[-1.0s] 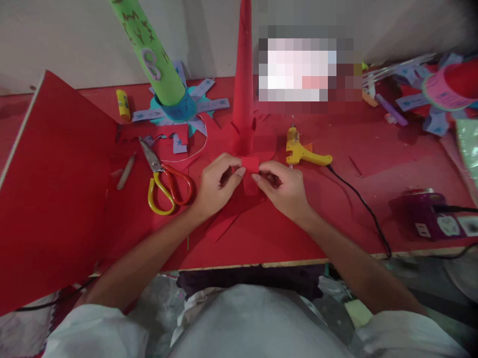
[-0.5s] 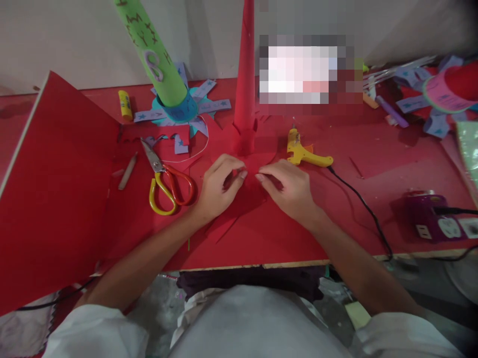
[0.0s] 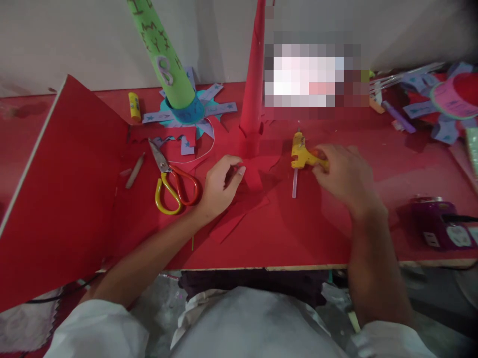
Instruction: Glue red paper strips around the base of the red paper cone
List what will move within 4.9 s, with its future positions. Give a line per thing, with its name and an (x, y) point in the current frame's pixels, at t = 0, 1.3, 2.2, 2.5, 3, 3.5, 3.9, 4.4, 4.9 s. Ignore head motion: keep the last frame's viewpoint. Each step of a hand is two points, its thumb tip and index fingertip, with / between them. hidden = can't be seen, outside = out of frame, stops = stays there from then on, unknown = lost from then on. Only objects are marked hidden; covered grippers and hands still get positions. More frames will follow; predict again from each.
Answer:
yellow hot glue gun: (302, 155) (307, 145) (283, 160) stops
red paper strip: (252, 175) (250, 173) (264, 199) (265, 200) (266, 199) (267, 198) (266, 197) (249, 180) (245, 179)
left hand: (243, 168)/(243, 168) (245, 168)/(238, 173) (257, 203)/(259, 208) (257, 202)/(258, 206) (259, 202)/(259, 205) (259, 203)/(260, 205) (258, 200)/(260, 202) (240, 174)/(239, 175) (232, 170)/(233, 169)
right hand: (318, 166)/(314, 151) (312, 158)/(308, 141) (286, 168)/(286, 163) (285, 170)/(285, 165) (286, 170)/(285, 166) (286, 168)/(283, 157) (286, 170)/(282, 161) stops

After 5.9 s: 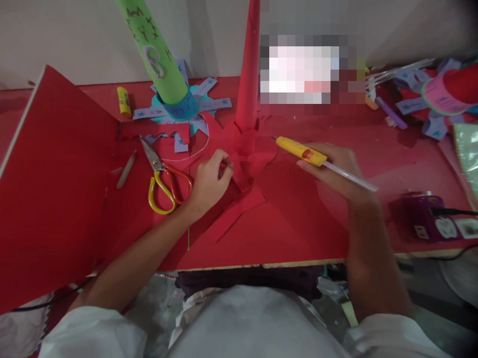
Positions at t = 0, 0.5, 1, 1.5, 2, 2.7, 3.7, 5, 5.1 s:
yellow hot glue gun: (305, 152) (344, 138) (330, 143) stops
red paper strip: (240, 175) (239, 173) (242, 171) (249, 173) (253, 167) (252, 168) (253, 170) (251, 165) (251, 165)
left hand: (229, 166)/(228, 166) (229, 165)/(228, 167) (233, 164)/(229, 168) (242, 164)/(234, 170) (237, 157)/(230, 167) (232, 168)/(240, 165) (233, 170)/(241, 160) stops
right hand: (299, 163)/(297, 151) (338, 149)/(343, 150) (345, 151)/(350, 132) (271, 177)/(248, 168) (280, 169)/(258, 165) (269, 171)/(251, 168) (263, 175)/(249, 174) (256, 169)/(245, 159) (256, 170)/(245, 158)

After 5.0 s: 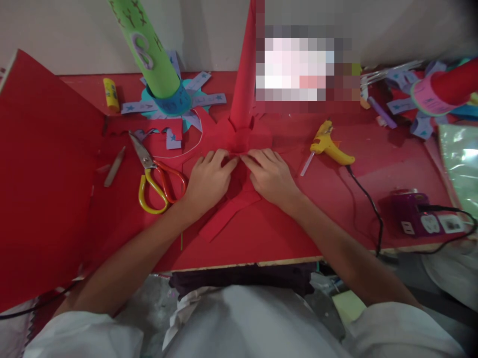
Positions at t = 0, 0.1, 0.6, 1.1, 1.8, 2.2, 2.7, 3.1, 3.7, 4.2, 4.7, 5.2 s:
red paper cone with flat base: (243, 92) (245, 91) (244, 93) (245, 93) (244, 93) (246, 92) (248, 94) (246, 94) (246, 90) (239, 89) (231, 89) (228, 92)
red paper strip: (246, 163) (246, 163) (246, 164) (246, 164) (246, 164) (246, 164) (247, 164) (247, 165) (242, 164) (238, 167) (234, 170) (235, 171)
left hand: (228, 169)/(236, 160) (229, 169)/(237, 160) (229, 169)/(236, 158) (229, 169)/(236, 158) (230, 169)/(237, 158) (229, 170)/(236, 158) (229, 170)/(237, 159) (229, 169)/(237, 160) (232, 169)/(238, 158) (220, 160)/(224, 155) (223, 156)/(221, 128) (220, 158)/(228, 148)
right hand: (251, 168)/(239, 157) (251, 168)/(240, 156) (251, 167)/(241, 157) (250, 167)/(240, 158) (252, 168)/(241, 156) (251, 167)/(241, 156) (254, 167)/(241, 155) (253, 167)/(242, 157) (251, 167)/(241, 158) (254, 164)/(243, 158) (246, 165)/(242, 161) (250, 161)/(245, 132)

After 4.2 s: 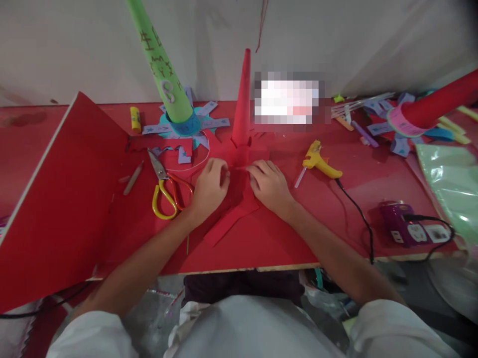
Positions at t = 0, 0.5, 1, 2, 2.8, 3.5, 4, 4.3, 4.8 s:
red paper cone with flat base: (242, 117) (235, 118) (232, 120) (245, 119) (234, 121) stops
red paper strip: (243, 209) (243, 209) (243, 209) (243, 209) (252, 201) (252, 200) (250, 200) (251, 201) (250, 197)
left hand: (225, 173)/(229, 169) (228, 170)/(226, 147) (225, 171)/(232, 163) (245, 190)/(247, 178) (248, 203)/(252, 195) (249, 202)/(258, 194) (248, 202)/(254, 197) (248, 204)/(249, 200) (245, 187)/(251, 189)
right hand: (254, 176)/(245, 171) (247, 177)/(244, 174) (251, 174)/(247, 149) (262, 171)/(248, 163) (263, 171)/(243, 171) (262, 172)/(246, 170) (255, 178)/(240, 179) (257, 178)/(242, 178) (256, 174)/(246, 171)

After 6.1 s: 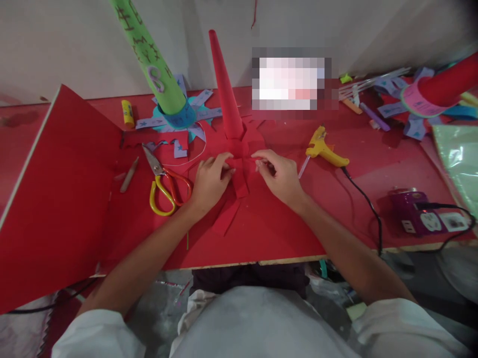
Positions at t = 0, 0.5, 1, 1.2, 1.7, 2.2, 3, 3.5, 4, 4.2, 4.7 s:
yellow hot glue gun: (320, 147) (320, 147) (320, 147) (320, 147) (320, 147) (317, 145) (323, 141) (305, 139) (293, 150) (305, 147) (273, 161)
red paper strip: (240, 180) (238, 185) (235, 186) (234, 186) (235, 183) (234, 181) (234, 181) (245, 188) (244, 187) (243, 185) (242, 192)
left hand: (230, 169)/(233, 158) (230, 168)/(236, 165) (226, 169)/(233, 164) (228, 170)/(233, 164) (232, 171)/(233, 161) (223, 166)/(227, 156) (239, 177)/(231, 159) (245, 175)/(238, 162) (241, 175)/(237, 168) (235, 169)/(238, 169) (235, 176)/(236, 178)
right hand: (258, 162)/(251, 159) (245, 180)/(238, 180) (236, 202)/(231, 189) (235, 199)/(233, 186) (255, 174)/(250, 168) (325, 149)/(324, 143) (328, 161)/(335, 136) (307, 151)/(311, 139) (295, 155)/(290, 146) (292, 153)/(299, 149) (277, 168)/(274, 166)

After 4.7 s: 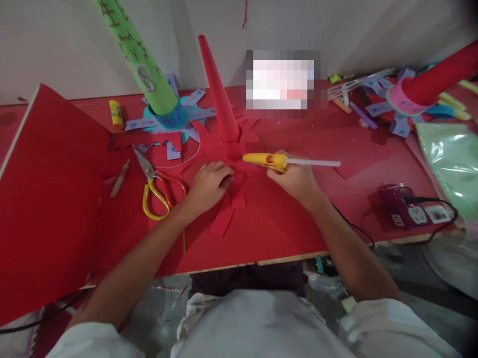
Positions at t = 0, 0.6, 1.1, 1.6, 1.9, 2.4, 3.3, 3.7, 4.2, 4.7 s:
yellow hot glue gun: (268, 161) (262, 168) (259, 169) (261, 168) (262, 169) (266, 168) (265, 164) (262, 165) (263, 165) (267, 165)
right hand: (272, 168)/(269, 166) (269, 174)/(263, 166) (266, 174)/(259, 166) (269, 173)/(262, 164) (270, 173)/(266, 167) (266, 171)/(265, 171) (268, 167)/(274, 171) (266, 166)/(269, 171) (267, 166)/(270, 170) (269, 167)/(273, 170)

